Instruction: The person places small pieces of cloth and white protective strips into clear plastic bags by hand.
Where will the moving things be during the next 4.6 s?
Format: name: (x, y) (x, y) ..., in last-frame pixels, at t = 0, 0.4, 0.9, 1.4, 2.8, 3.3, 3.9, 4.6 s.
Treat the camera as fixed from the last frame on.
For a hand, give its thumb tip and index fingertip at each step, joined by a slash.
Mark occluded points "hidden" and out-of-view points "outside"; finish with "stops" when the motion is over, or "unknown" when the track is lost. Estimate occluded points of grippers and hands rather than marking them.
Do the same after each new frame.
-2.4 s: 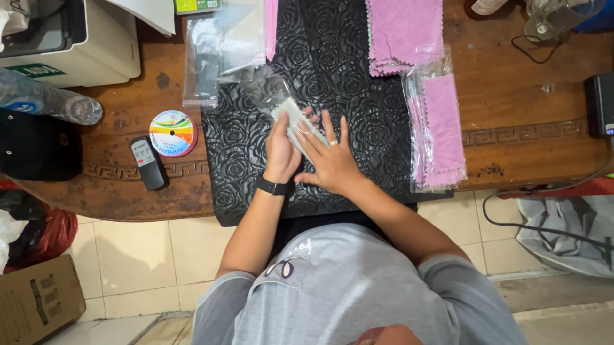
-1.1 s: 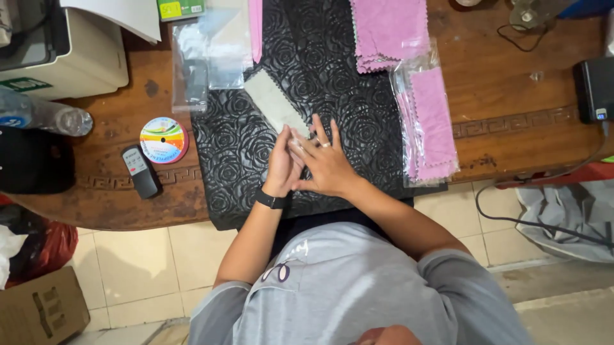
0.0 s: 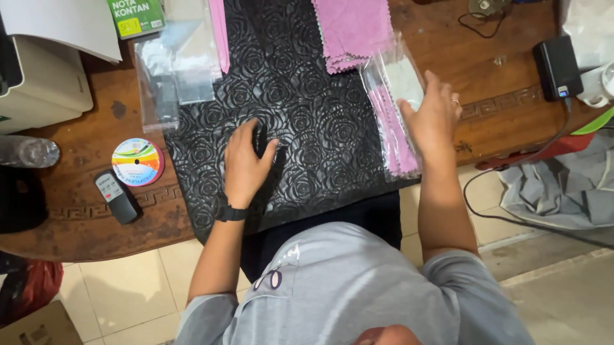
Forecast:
white folded cloth: (407, 94) (405, 103) (407, 109) (403, 111) hidden (405, 109) stops
pink cloth with white backing: (355, 21) (355, 21) (355, 21) (355, 21) (347, 12) (295, 141) (282, 126) (282, 129)
left hand: (275, 142)/(256, 119) (268, 146)/(251, 126) (332, 144)/(321, 121) (376, 113)/(366, 109) (282, 148)/(282, 139) (262, 138)/(258, 123) (244, 116)/(239, 98) (244, 138)/(246, 136)
right hand: (399, 104)/(427, 72) (380, 120)/(416, 76) (385, 92)/(431, 65) (401, 94)/(424, 73) (357, 16)/(354, 18) (326, 104)/(324, 104) (310, 107)/(315, 91) (322, 118)/(316, 112)

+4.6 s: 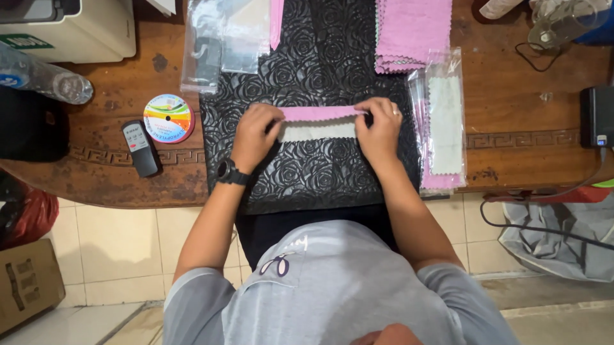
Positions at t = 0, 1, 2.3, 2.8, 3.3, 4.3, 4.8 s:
pink cloth with white backing: (319, 121) (317, 125) (322, 125) (322, 125) (320, 126) (328, 152) (332, 151)
clear plastic bag: hidden hidden (325, 117) (307, 161) (277, 135) (261, 110) (265, 107)
left hand: (281, 121)/(284, 120) (312, 145)/(305, 115) (314, 167)/(316, 160) (302, 122)/(306, 118) (288, 140)/(287, 138) (291, 126)/(290, 121) (299, 136)/(302, 126)
right hand: (361, 118)/(357, 111) (323, 142)/(334, 108) (319, 119)/(325, 101) (300, 153)/(297, 139) (308, 140)/(303, 112) (318, 136)/(314, 137) (317, 132)/(320, 136)

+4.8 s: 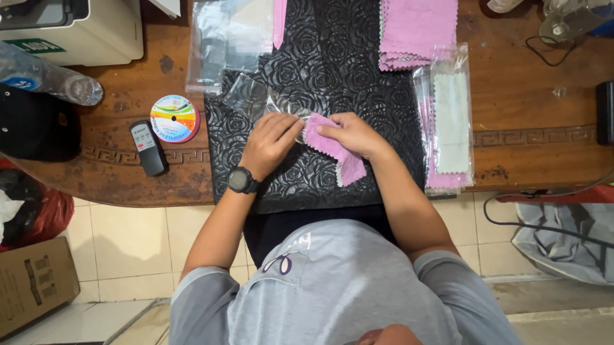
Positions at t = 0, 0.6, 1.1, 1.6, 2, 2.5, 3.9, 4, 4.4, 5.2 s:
pink cloth with white backing: (335, 148) (326, 145) (321, 151) (311, 143) (310, 136) (316, 143) (297, 88) (297, 88) (343, 109) (465, 112)
clear plastic bag: (266, 103) (291, 92) (282, 101) (291, 91) (295, 93) (302, 97) (301, 97) (301, 96) (339, 118) (466, 103)
left hand: (300, 132)/(303, 123) (282, 124)/(256, 108) (306, 118)/(314, 100) (283, 105)/(306, 93) (279, 106)/(299, 93) (298, 109)/(307, 96) (301, 101)/(313, 108) (300, 112)/(307, 118) (319, 152)/(322, 148) (322, 139)/(305, 97)
right hand: (319, 128)/(323, 132) (317, 118)/(316, 111) (308, 127)/(336, 110) (300, 174)/(299, 128) (290, 171)/(300, 114) (291, 173)/(300, 121) (293, 173)/(304, 123) (295, 179)/(303, 129) (347, 146)/(332, 121) (448, 105)/(494, 84)

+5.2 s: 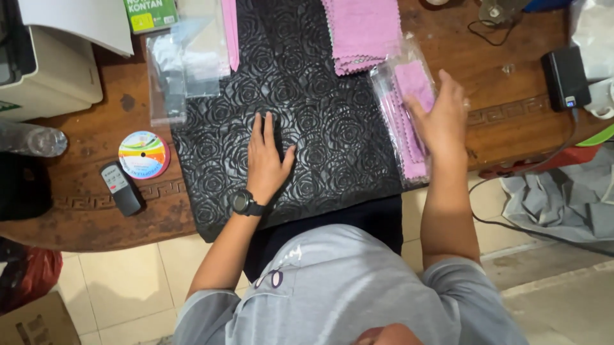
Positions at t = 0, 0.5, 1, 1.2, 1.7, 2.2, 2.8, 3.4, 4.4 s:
pink cloth with white backing: (365, 26) (365, 26) (365, 26) (361, 15) (347, 25) (284, 142) (274, 124) (274, 128) (275, 128)
left hand: (292, 150)/(267, 112) (292, 150)/(269, 117) (288, 146)/(272, 121) (287, 147)/(273, 123) (288, 146)/(281, 135) (271, 132)/(275, 127) (243, 148)/(256, 146) (243, 137)/(237, 146) (257, 137)/(242, 122)
right hand: (404, 99)/(442, 73) (393, 128)/(425, 81) (360, 68)/(363, 48) (358, 57)/(356, 49) (357, 20)/(349, 20) (310, 127)/(323, 103) (320, 131)/(314, 120) (310, 119)/(317, 117) (287, 146)/(292, 112)

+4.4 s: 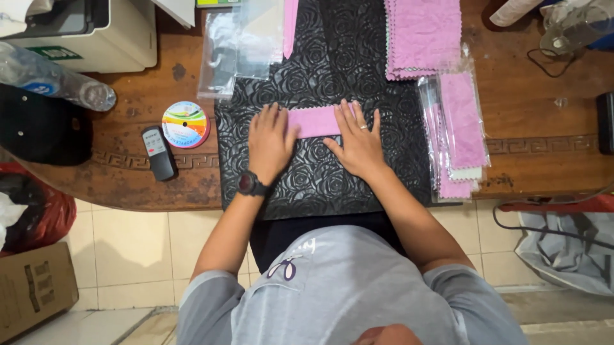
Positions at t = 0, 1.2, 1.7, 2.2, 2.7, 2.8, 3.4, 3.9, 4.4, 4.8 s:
pink cloth with white backing: (318, 122) (320, 122) (320, 122) (322, 124) (351, 153) (348, 157) (331, 163) (330, 162) (324, 158) (321, 160)
clear plastic bag: hidden (334, 138) (315, 166) (290, 141) (286, 118) (286, 116) (288, 101) (296, 99) (283, 105) (280, 107)
left hand: (298, 127)/(285, 110) (327, 200)/(325, 191) (297, 130)/(300, 127) (294, 142)/(292, 138) (302, 119)/(302, 119) (307, 121)/(307, 119) (314, 134)/(319, 124) (303, 122)/(321, 115) (290, 120)/(308, 108) (283, 120)/(308, 105)
right hand: (325, 141)/(336, 108) (334, 117)/(329, 113) (316, 160)/(309, 139) (307, 136)/(314, 122) (347, 146)/(340, 140) (341, 148)/(334, 144) (326, 141)/(319, 134) (320, 145)/(321, 139) (311, 173)/(310, 142) (305, 181)/(306, 136)

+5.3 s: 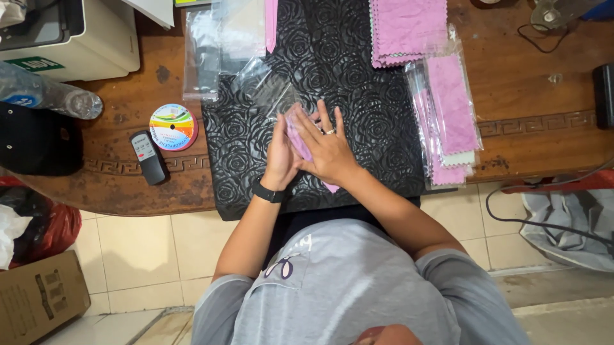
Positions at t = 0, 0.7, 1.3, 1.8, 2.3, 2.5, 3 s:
pink cloth with white backing: (308, 144) (307, 126) (301, 121) (299, 98) (303, 94) (317, 109) (445, 108)
clear plastic bag: (272, 97) (291, 102) (291, 106) (299, 100) (306, 107) (317, 115) (443, 101)
left hand: (281, 112)/(301, 101) (286, 112)/(303, 104) (288, 115)/(309, 111) (295, 120)/(315, 119) (325, 130)/(326, 137) (324, 161)/(320, 154) (319, 132)/(306, 95)
right hand: (289, 170)/(292, 118) (297, 184)/(304, 135) (298, 191)/(306, 143) (295, 181)/(305, 135) (334, 152)/(330, 138) (349, 139)/(325, 108) (447, 102)/(458, 93)

